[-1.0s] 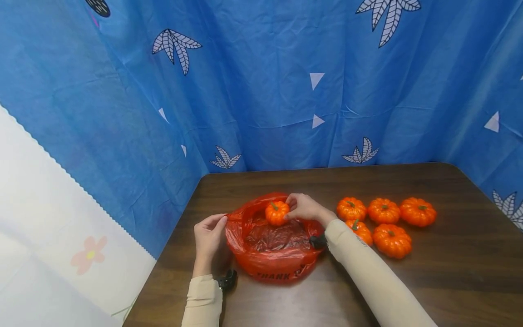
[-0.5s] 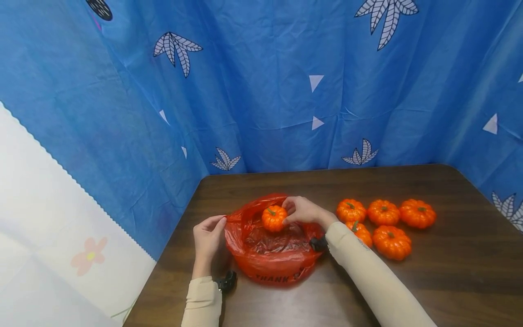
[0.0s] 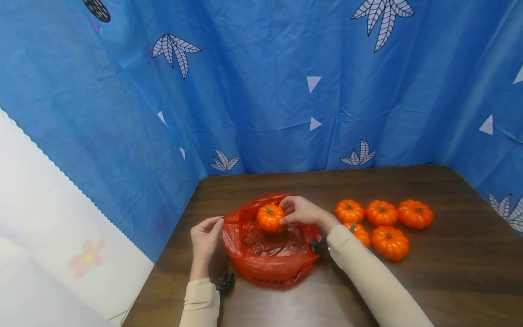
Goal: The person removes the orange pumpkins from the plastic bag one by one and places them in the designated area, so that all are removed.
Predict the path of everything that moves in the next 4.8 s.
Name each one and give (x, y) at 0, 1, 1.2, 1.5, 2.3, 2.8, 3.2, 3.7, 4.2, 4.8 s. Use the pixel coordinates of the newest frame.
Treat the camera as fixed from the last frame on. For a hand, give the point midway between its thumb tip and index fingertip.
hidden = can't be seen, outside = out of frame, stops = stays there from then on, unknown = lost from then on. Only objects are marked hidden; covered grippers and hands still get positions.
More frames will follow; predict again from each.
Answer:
small orange pumpkin: (270, 217) (274, 219) (278, 221) (284, 223) (304, 224) (318, 224) (338, 221) (360, 221) (376, 221) (409, 222)
right hand: (280, 217) (285, 219) (288, 220) (295, 222) (314, 224) (331, 221) (351, 219) (374, 219) (390, 219) (425, 222)

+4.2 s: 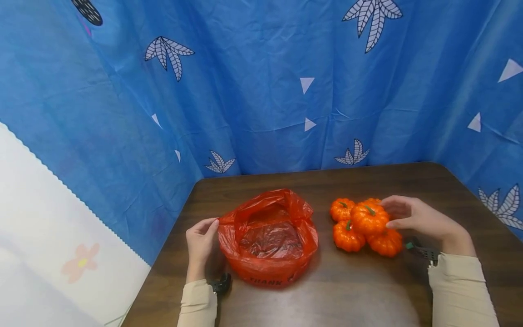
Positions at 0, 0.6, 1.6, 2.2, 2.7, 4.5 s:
small orange pumpkin: (370, 218) (402, 219) (426, 237) (426, 241) (423, 243) (419, 241)
right hand: (384, 216) (417, 218) (444, 235) (443, 239) (441, 239) unknown

